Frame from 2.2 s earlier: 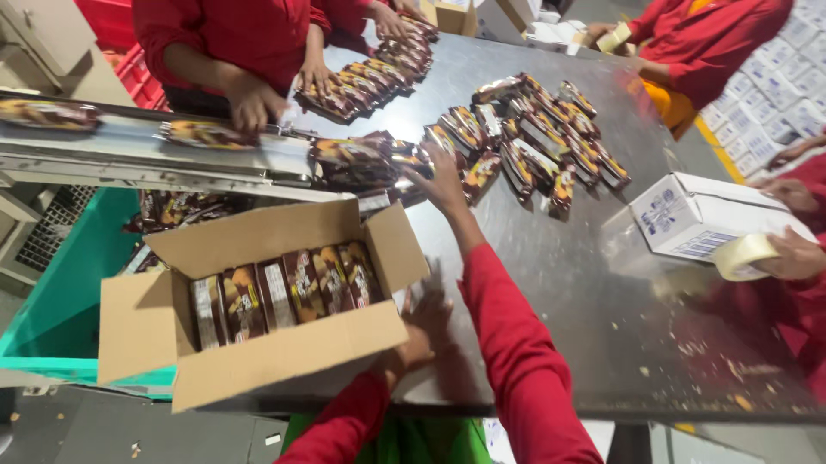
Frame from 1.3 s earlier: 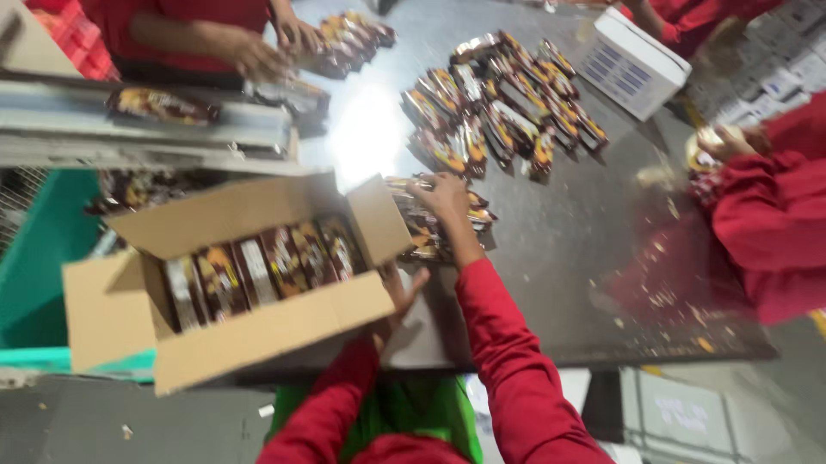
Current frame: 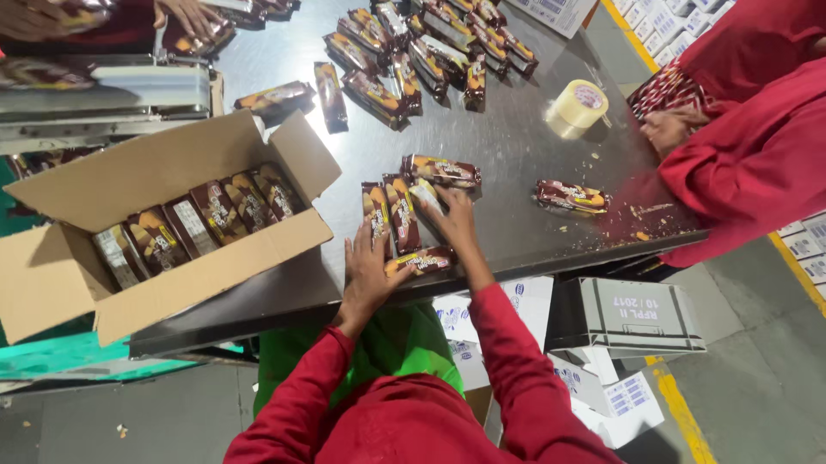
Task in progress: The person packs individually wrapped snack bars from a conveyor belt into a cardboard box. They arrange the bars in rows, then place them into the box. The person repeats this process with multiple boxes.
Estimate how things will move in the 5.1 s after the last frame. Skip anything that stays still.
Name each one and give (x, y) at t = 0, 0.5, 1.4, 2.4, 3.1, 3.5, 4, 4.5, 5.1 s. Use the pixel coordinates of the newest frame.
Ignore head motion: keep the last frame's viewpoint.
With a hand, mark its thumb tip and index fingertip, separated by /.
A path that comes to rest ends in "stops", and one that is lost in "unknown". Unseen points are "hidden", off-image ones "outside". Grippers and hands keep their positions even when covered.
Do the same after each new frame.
row of wrapped snack bars: (413, 217) (410, 208) (406, 230) (401, 239) (399, 242) (389, 244) (411, 233) (274, 169) (166, 190)
left hand: (413, 267)/(385, 230) (396, 252)/(367, 231) (392, 252)/(364, 215) (396, 263)/(381, 222) (397, 260)/(386, 229) (341, 263)/(310, 240) (371, 256)/(325, 229) (222, 215)/(122, 209) (146, 230)/(85, 235)
right hand: (423, 207)/(438, 184) (422, 191)/(445, 157) (496, 210)/(507, 185) (445, 226)/(473, 204) (446, 229)/(471, 212) (441, 224)/(462, 219) (451, 235)/(489, 213) (378, 187)/(452, 149) (259, 178)/(297, 142)

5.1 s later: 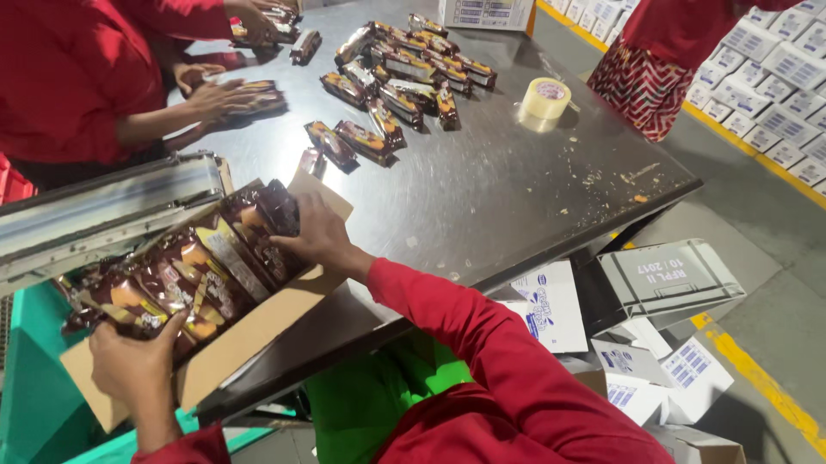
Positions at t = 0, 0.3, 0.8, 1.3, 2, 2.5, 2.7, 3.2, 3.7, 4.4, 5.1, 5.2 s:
row of wrapped snack bars: (194, 273) (200, 283) (228, 290) (220, 283) (227, 315) (229, 292) (230, 308) stops
row of wrapped snack bars: hidden hidden hidden hidden hidden hidden hidden (395, 100) (395, 100) (393, 113) (368, 174) (379, 192)
left hand: (182, 316)/(131, 335) (178, 326)/(118, 330) (241, 334)/(209, 301) (236, 319)/(205, 285) (280, 277)/(260, 267) (303, 265)/(289, 246) (429, 309)/(418, 262) (361, 209)/(339, 213) (388, 218)/(369, 200) (361, 218)/(333, 201) (361, 213)/(332, 202) (369, 219)/(342, 210)
right hand: (271, 241)/(297, 200) (265, 232)/(282, 195) (259, 302)/(248, 263) (259, 238)/(255, 228) (277, 258)/(279, 243) (326, 205)/(321, 186) (421, 193)/(429, 177) (431, 199)/(440, 180) (424, 194)/(431, 181) (377, 110)/(400, 88) (370, 189)/(380, 158) (383, 204)/(398, 171)

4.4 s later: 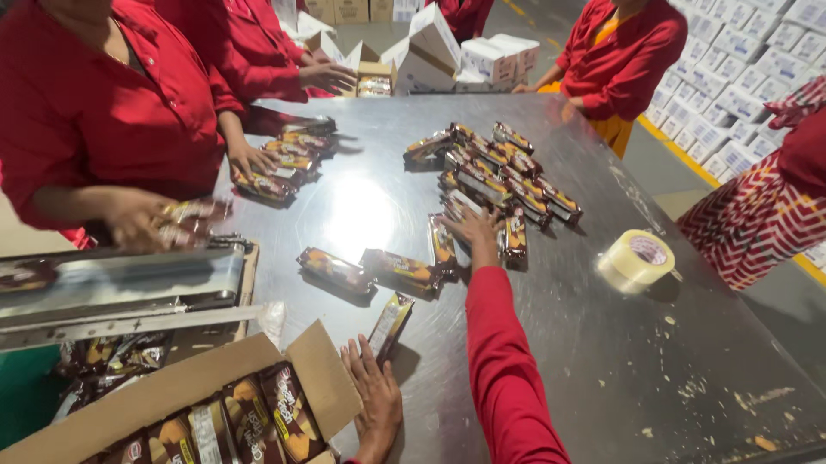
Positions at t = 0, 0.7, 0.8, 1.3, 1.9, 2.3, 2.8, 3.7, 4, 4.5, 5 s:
row of wrapped snack bars: (454, 235) (408, 337) (416, 372) outside outside (461, 463) outside outside outside outside outside
left hand: (387, 362)/(358, 336) (387, 362)/(357, 341) (395, 374)/(365, 353) (405, 437)/(375, 410) (396, 443)/(359, 415) (403, 402)/(372, 372) (462, 456)/(437, 409) outside outside outside outside
right hand: (437, 220)/(468, 198) (407, 324)/(427, 287) (418, 354)/(445, 313) (493, 437)/(501, 404) (521, 432)/(534, 418) (479, 457)/(506, 409) (484, 444)/(515, 404) outside/(485, 435) outside/(487, 434) stops

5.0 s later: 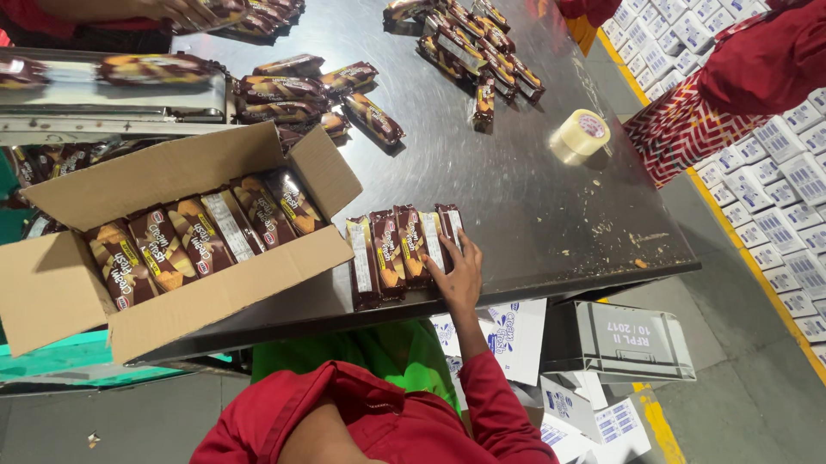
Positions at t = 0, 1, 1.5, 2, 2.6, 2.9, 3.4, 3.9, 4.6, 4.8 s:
row of wrapped snack bars: (405, 251) (403, 252) (376, 255) (378, 258) (406, 257) (411, 254) (400, 266) (405, 261) (457, 271) (457, 260)
single wrapped snack bar: (373, 119) (373, 119) (351, 109) (442, 143) (518, 242) stops
left hand: (446, 343)/(442, 308) (417, 348)/(415, 308) (373, 300)/(352, 253) (370, 298)/(350, 255) (377, 296)/(359, 255) (379, 293)/(365, 256) (405, 271)/(397, 228) (395, 275)/(375, 234) (406, 290)/(363, 263) (378, 278)/(322, 260)
right hand: (424, 259)/(442, 237) (424, 262)/(439, 242) (349, 161)/(345, 122) (401, 157)/(412, 132) (479, 241)/(496, 228) (480, 258)/(489, 255) (424, 254)/(435, 225) (437, 254)/(458, 224) (484, 284)/(543, 264) (491, 275)/(574, 259)

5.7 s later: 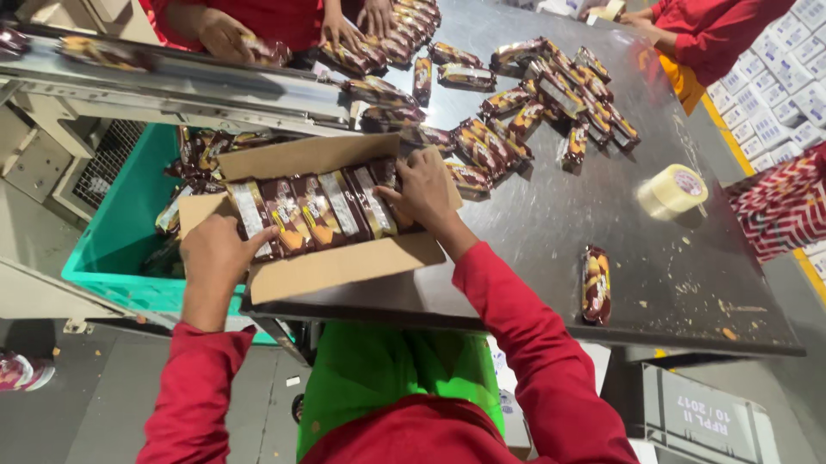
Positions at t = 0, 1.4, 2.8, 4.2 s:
cardboard box: (323, 219) (398, 240) (756, 265) (704, 141)
row of wrapped snack bars: (323, 210) (409, 229) (755, 265) hidden
left hand: (275, 230)/(237, 230) (335, 233)/(315, 212) (526, 291)/(535, 259) (529, 298)/(537, 265)
right hand: (375, 188)/(398, 163) (552, 206)/(541, 195) (777, 324)/(775, 316) (580, 298)/(586, 286)

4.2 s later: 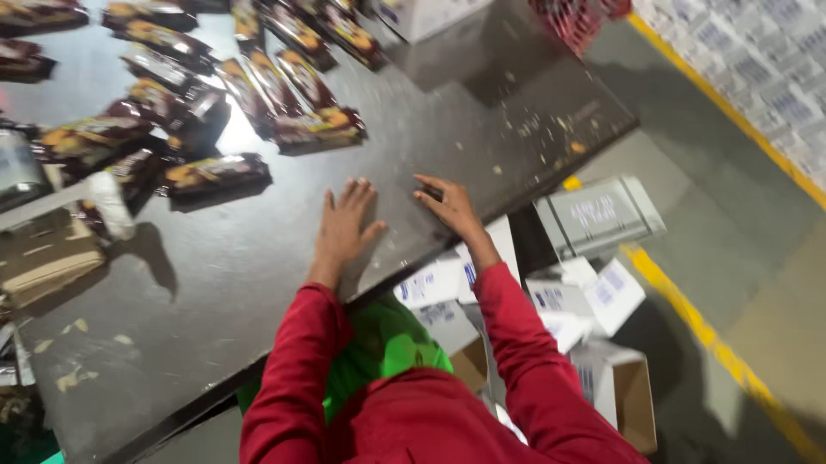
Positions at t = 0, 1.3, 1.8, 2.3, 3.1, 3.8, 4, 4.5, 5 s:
cardboard box: hidden (491, 259) (465, 273) (556, 86) (226, 268) (207, 274) (202, 253) (195, 250) (111, 345)
left hand: (381, 225)/(369, 188) (398, 264)/(370, 229) (400, 263)/(371, 228) (302, 263)/(273, 236) (91, 333)/(76, 295) (64, 350)/outside (93, 284)/(25, 263) (98, 284)/(61, 260) (177, 385)/(39, 392)
right hand: (426, 192)/(428, 174) (426, 232)/(427, 231) (508, 243)/(496, 240) (527, 244)/(542, 242) (301, 154)/(295, 124) (280, 169)/(272, 110) (245, 274)/(199, 246) (264, 308)/(229, 278) (214, 356)/(197, 333)

